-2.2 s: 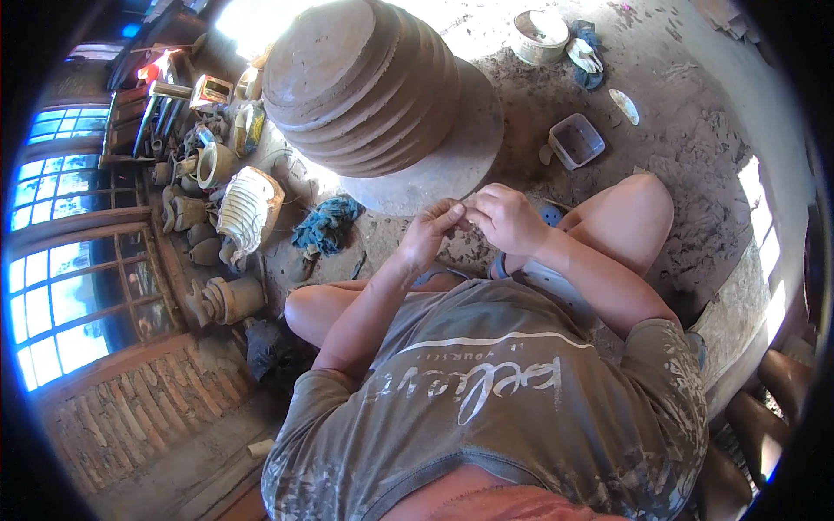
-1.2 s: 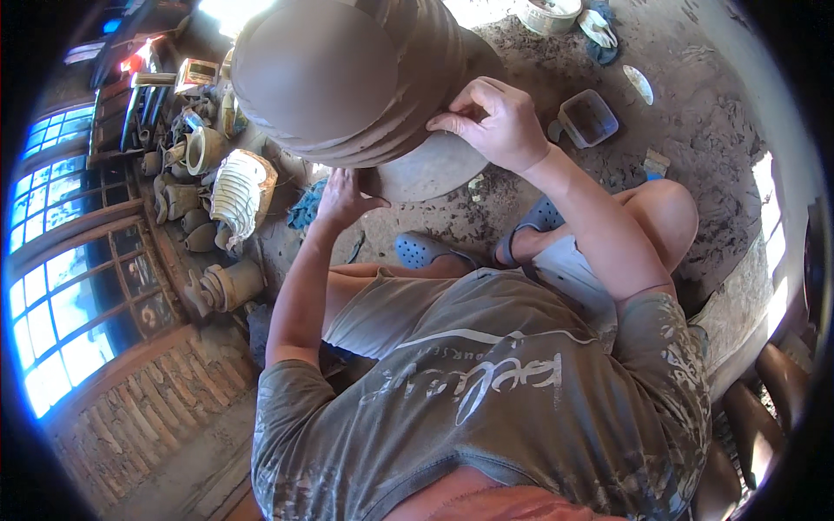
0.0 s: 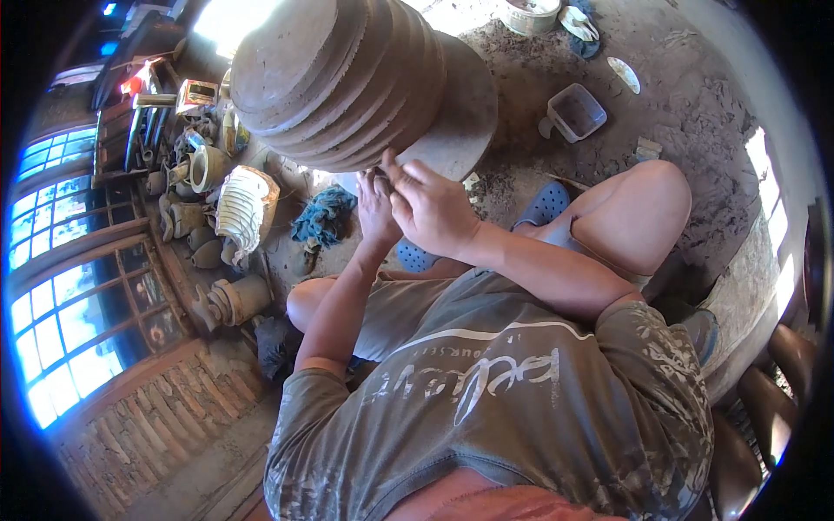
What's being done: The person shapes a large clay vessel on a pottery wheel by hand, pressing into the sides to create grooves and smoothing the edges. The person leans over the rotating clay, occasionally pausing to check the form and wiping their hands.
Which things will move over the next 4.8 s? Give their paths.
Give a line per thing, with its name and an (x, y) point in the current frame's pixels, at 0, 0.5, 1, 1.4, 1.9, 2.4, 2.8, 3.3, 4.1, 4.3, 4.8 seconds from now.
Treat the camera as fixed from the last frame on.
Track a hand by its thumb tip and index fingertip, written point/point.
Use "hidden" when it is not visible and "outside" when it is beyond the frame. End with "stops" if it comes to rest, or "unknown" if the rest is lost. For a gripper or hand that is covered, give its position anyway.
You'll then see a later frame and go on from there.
large ribbed clay vessel: (336, 78) (335, 81) (344, 83) (344, 83) (351, 82) (331, 103) (345, 91) (333, 101) (333, 86) stops
round gray pottery wheel: (446, 133) (444, 120) (412, 160) (419, 160) (420, 161) (420, 163) (424, 161) (420, 157) (436, 141) (431, 144) (423, 155)
left hand: (411, 200)/(385, 172) (423, 196)/(381, 172) (426, 209)/(444, 226) (409, 181)/(402, 178) (432, 197)/(402, 182) (414, 203)/(367, 185) (400, 205)/(358, 184) (439, 193)/(404, 189) (404, 196)/(385, 190) (390, 199)/(382, 190) (428, 205)/(444, 227)
right hand: (394, 196)/(385, 154) (412, 178)/(401, 147) (442, 222)/(432, 211) (456, 196)/(456, 188) (448, 140)/(447, 131) (416, 142)/(427, 136) (458, 89)/(469, 83) (414, 165)/(424, 164) (414, 214)/(413, 205) (433, 193)/(429, 181) (443, 222)/(439, 209)

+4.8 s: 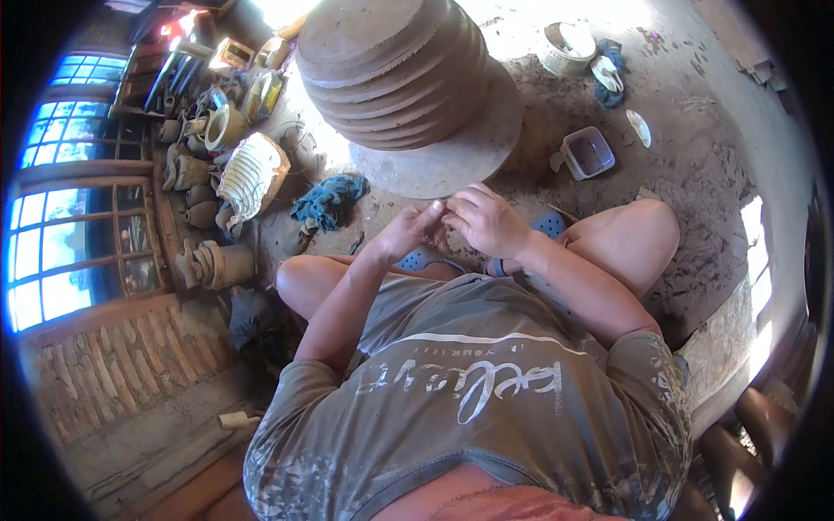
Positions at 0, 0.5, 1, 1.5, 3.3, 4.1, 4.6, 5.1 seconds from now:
large ribbed clay vessel: (391, 68) (391, 68) (394, 71) (360, 81) (397, 64) stops
round gray pottery wheel: (446, 154) (440, 158) (430, 158) (421, 152) (456, 147) (453, 157) (465, 144) (451, 154)
left hand: (438, 202)/(447, 227) (421, 190)/(390, 165) (445, 201)/(411, 174) (443, 188)/(423, 172) (447, 201)/(434, 186) (433, 206)/(409, 182) (434, 195)/(425, 177) (447, 208)/(455, 228)
right hand: (450, 220)/(449, 207) (475, 189)/(474, 177) (445, 160)/(441, 150) (420, 139)/(415, 136) (421, 174)/(424, 162) (487, 73)/(489, 79) (419, 172)/(424, 168) (453, 225)/(449, 210)

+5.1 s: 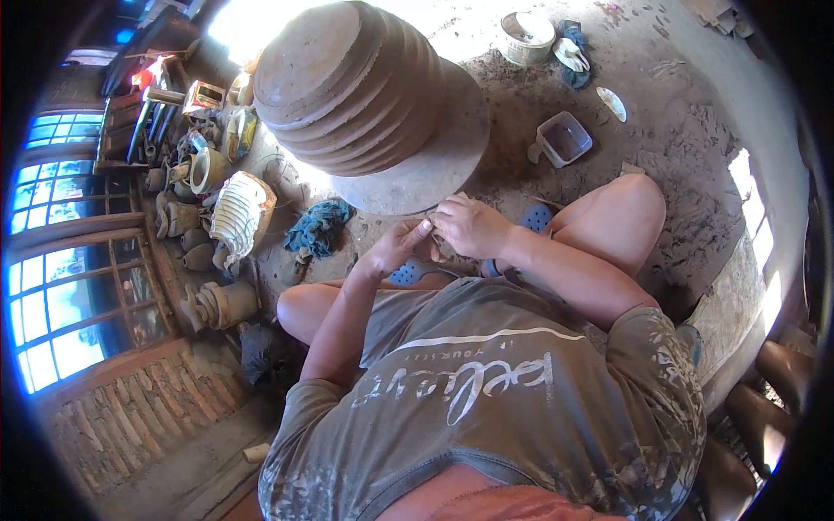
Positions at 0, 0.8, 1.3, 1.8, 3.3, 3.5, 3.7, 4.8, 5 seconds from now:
round gray pottery wheel: (425, 167) (424, 165) (420, 172) (413, 183) (425, 158) (419, 163) (430, 155) (417, 170) (422, 169)
left hand: (429, 221)/(441, 238) (411, 200)/(387, 194) (415, 219)/(374, 191) (394, 224)/(360, 191) (425, 209)/(394, 191) (430, 211)/(396, 193) (410, 207)/(394, 193) (430, 200)/(435, 208) (437, 201)/(412, 192)
right hand: (437, 236)/(432, 222) (450, 144)/(451, 137) (432, 147)/(435, 139) (414, 154)/(434, 146) (429, 171)/(425, 152) (433, 145)/(428, 127) (395, 220)/(389, 209) (453, 220)/(452, 212) (456, 178)/(454, 169)

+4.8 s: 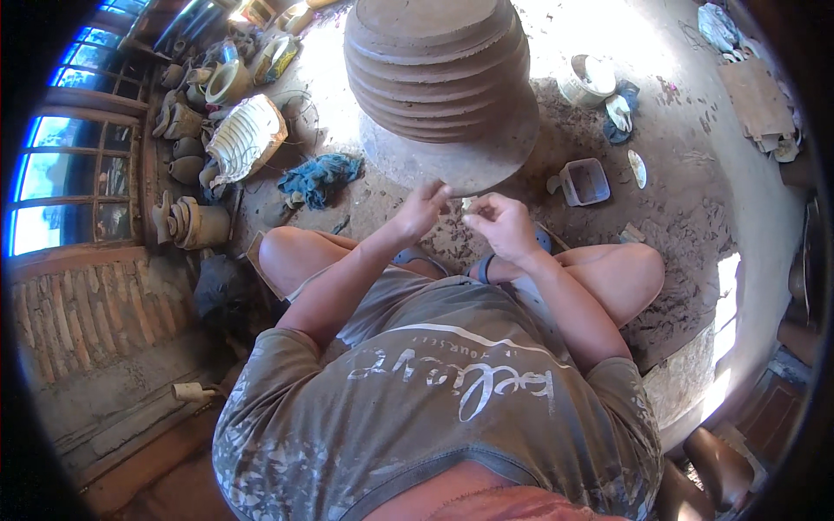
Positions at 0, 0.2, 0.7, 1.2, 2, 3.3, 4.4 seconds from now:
large ribbed clay vessel: (437, 65) (437, 65) (435, 70) (439, 70) (432, 70) (421, 47) (433, 73)
round gray pottery wheel: (451, 156) (454, 158) (443, 157) (438, 164) (454, 164) (473, 152) (448, 160)
left hand: (453, 189)/(452, 199) (456, 193)/(434, 176) (460, 205)/(429, 174) (424, 198)/(405, 170) (405, 196)/(385, 160) (456, 185)/(455, 213) (453, 204)/(425, 167)
right hand: (470, 216)/(471, 208) (494, 178)/(495, 169) (464, 153)/(458, 141) (458, 149)/(453, 141) (528, 105)/(527, 102) (460, 209)/(464, 195) (491, 158)/(494, 149)

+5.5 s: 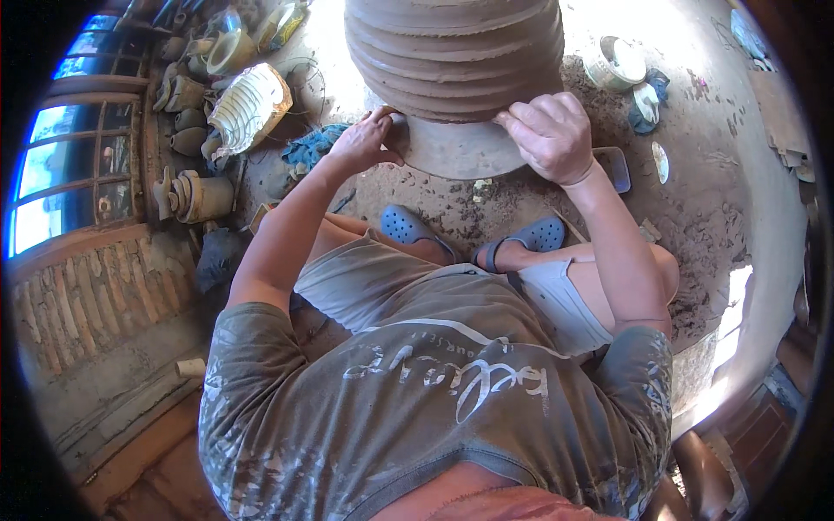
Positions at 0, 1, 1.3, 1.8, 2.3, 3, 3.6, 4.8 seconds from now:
large ribbed clay vessel: (453, 52) (438, 39) (440, 34) (418, 23) (439, 24) (435, 22) (434, 22) (425, 23)
round gray pottery wheel: (456, 143) (464, 137) (449, 135) (474, 127) (476, 122) (489, 129) (468, 129) (452, 139)
left hand: (400, 163)/(387, 123) (477, 186)/(465, 160) (480, 182)/(475, 160) (444, 167)/(426, 131) (445, 175)/(427, 142) (455, 165)/(449, 189) (444, 150)/(427, 136) (386, 172)/(381, 104)
right hand: (509, 124)/(509, 118) (534, 86)/(535, 99) (499, 106)/(497, 121) (525, 121)/(527, 106) (512, 115)/(518, 89) (455, 190)/(461, 180) (516, 118)/(525, 107) (512, 95)/(525, 93)

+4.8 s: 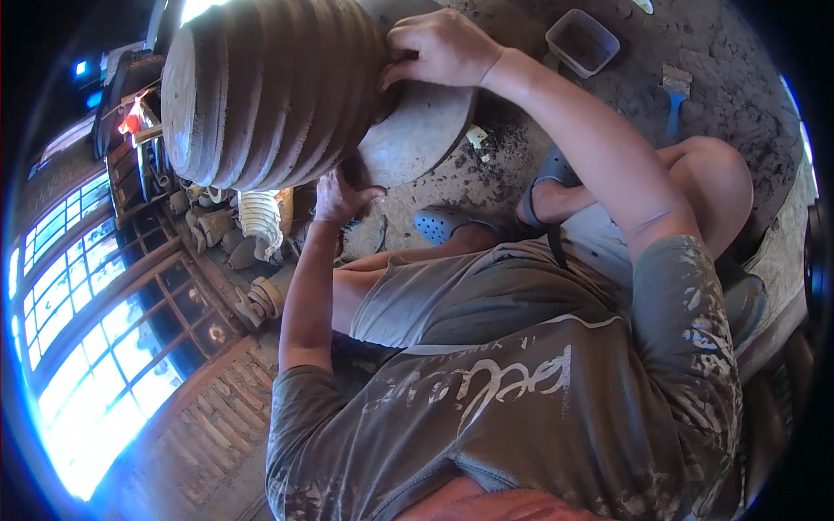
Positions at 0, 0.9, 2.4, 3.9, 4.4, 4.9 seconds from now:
round gray pottery wheel: (414, 128) (424, 94) (415, 111) (419, 123) (417, 124) (409, 120)
left hand: (383, 196)/(336, 147) (412, 166)/(370, 146) (415, 160)/(433, 168) (385, 192)/(342, 148) (415, 183)/(365, 154) (441, 162)/(396, 148)
right hand: (387, 72)/(401, 55) (380, 154)/(375, 142) (432, 180)/(433, 171) (386, 33)/(388, 37) (385, 48)/(393, 56) (386, 78)/(393, 88)

